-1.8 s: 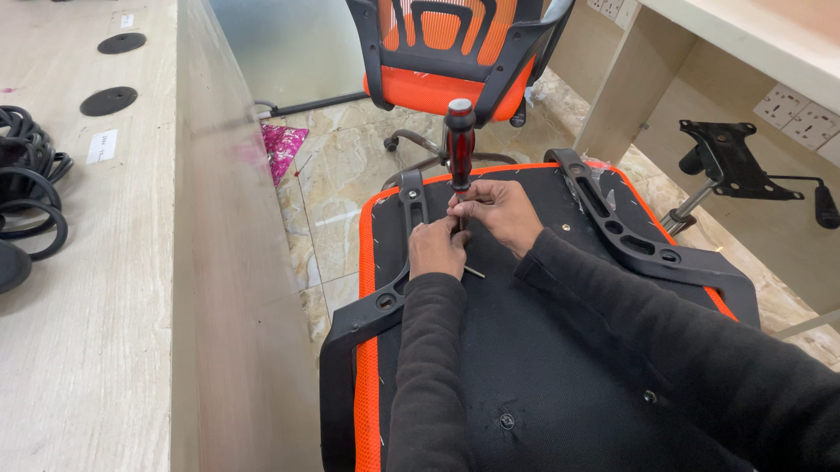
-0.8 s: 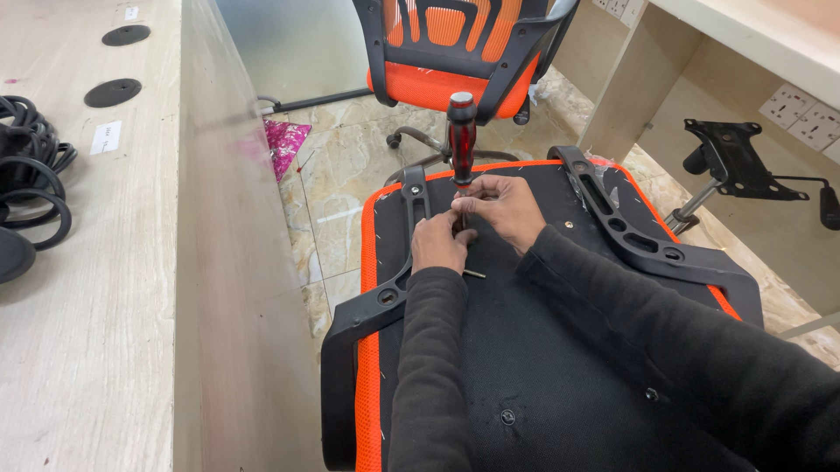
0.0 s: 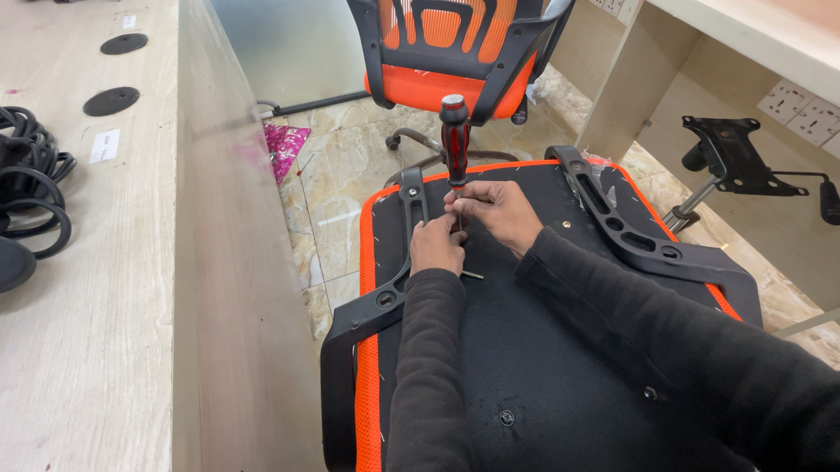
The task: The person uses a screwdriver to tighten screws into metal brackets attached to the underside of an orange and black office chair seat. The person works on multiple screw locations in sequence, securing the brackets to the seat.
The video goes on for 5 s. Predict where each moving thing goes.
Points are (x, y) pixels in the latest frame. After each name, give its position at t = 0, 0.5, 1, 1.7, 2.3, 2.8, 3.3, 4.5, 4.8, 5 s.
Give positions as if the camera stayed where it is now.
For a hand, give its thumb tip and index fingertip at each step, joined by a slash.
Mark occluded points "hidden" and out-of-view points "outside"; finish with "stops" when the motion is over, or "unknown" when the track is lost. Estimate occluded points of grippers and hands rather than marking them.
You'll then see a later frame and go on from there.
right hand: (458, 205)/(452, 200) (457, 209)/(457, 204) (460, 209)/(457, 205) (460, 208)/(457, 203) (459, 211)/(457, 204) (459, 209)/(454, 205) (460, 213)/(465, 208) (455, 211)/(463, 207) (454, 209)/(451, 202) (460, 200)/(445, 183)

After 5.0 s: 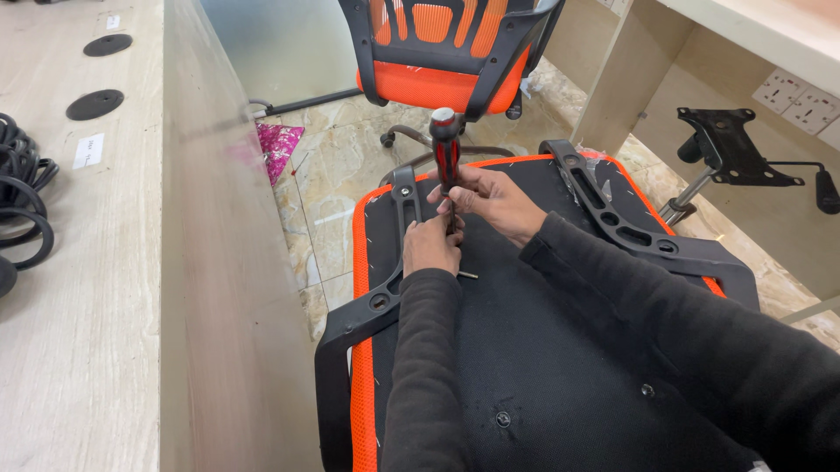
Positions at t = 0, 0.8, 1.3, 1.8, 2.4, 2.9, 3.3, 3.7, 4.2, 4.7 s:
red and black screwdriver: (448, 169) (448, 171) (459, 169) (502, 171) (548, 234) (533, 256) (534, 286) (540, 298) (537, 332) (538, 354)
left hand: (454, 234)/(458, 228) (457, 237)/(455, 231) (472, 241)/(453, 220) (484, 319)/(498, 286) (486, 318)/(497, 299) (491, 325)/(499, 305) (529, 385)/(532, 353) (519, 401)/(522, 376) (507, 422)/(500, 417) (510, 420)/(494, 415)
right hand: (453, 199)/(438, 182) (446, 192)/(434, 188) (455, 189)/(444, 182) (496, 189)/(483, 187) (558, 228)/(531, 235) (536, 263)/(519, 266) (539, 281)/(520, 291) (546, 304)/(520, 299) (537, 368)/(517, 336) (533, 393)/(517, 359)

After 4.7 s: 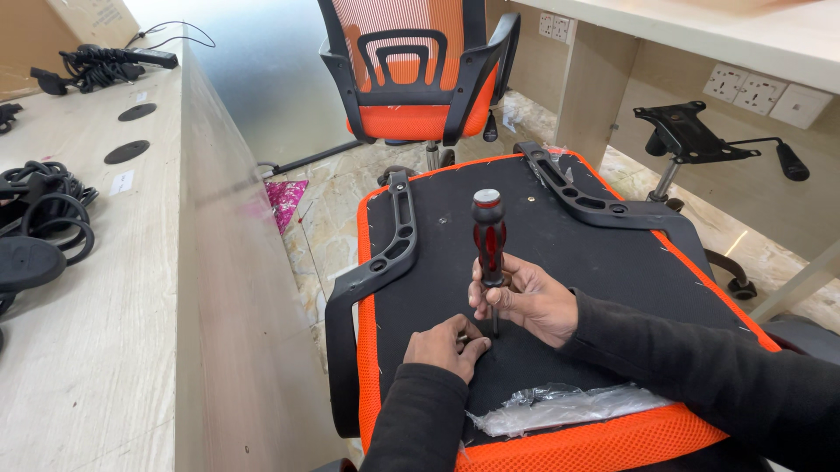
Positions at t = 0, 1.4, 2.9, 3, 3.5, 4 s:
red and black screwdriver: (491, 269) (481, 281) (476, 273) (469, 275) (464, 287) (468, 287)
right hand: (490, 297)/(477, 277) (477, 312)/(467, 297) (485, 272)/(465, 292) (485, 278)/(459, 286) (486, 279)/(460, 303) (481, 299)/(457, 300)

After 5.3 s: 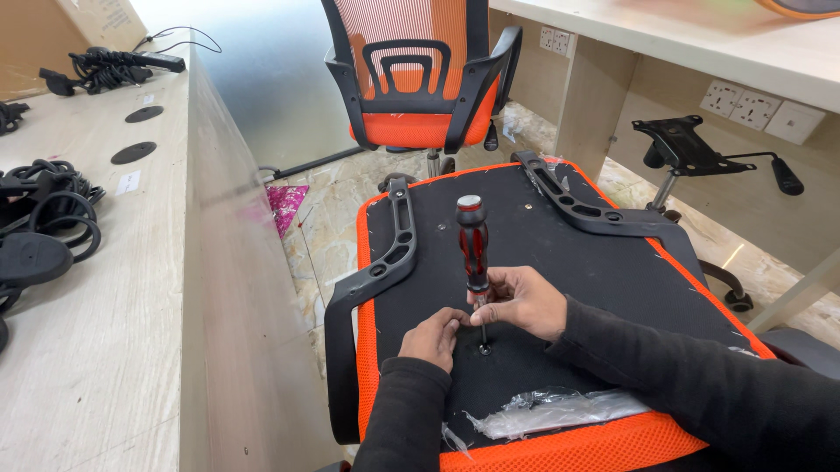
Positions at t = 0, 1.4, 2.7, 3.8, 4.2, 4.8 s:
left hand: (457, 318)/(467, 321) (497, 352)/(482, 338) (495, 346)/(480, 330) (497, 345)/(486, 334) (497, 341)/(485, 329) (498, 345)/(490, 328)

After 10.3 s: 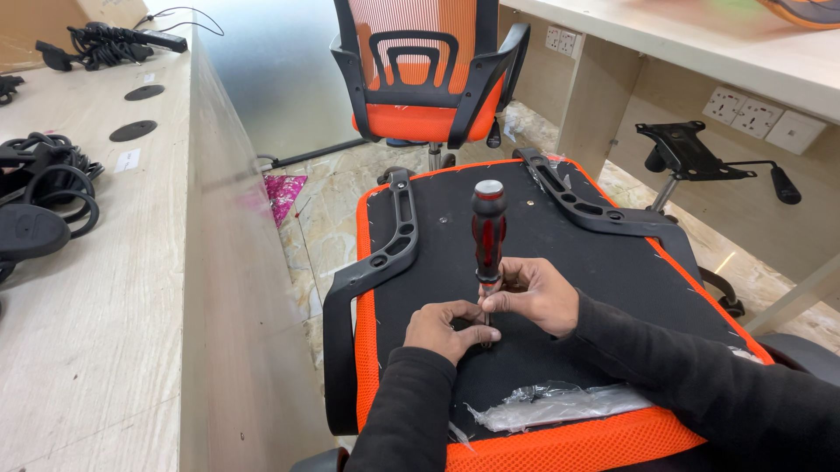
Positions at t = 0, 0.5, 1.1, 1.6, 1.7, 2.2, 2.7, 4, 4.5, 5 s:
red and black screwdriver: (488, 264) (497, 268) (496, 265) (488, 279) (488, 278) (489, 258) (467, 284) (481, 312) (463, 307) (462, 307)
left hand: (497, 338)/(486, 322) (494, 341)/(485, 329) (497, 341)/(486, 327) (500, 340)/(487, 325) (501, 342)/(487, 326) (492, 345)/(486, 332) (493, 348)/(480, 336) (470, 323)/(457, 322) (462, 331)/(446, 314) (463, 332)/(444, 314)
right hand: (488, 304)/(485, 294) (488, 310)/(485, 299) (492, 306)/(487, 294) (488, 324)/(483, 313) (488, 321)/(485, 310) (489, 302)/(481, 302) (500, 291)/(482, 286) (492, 348)/(485, 338) (495, 347)/(480, 344) (484, 351)/(487, 336)

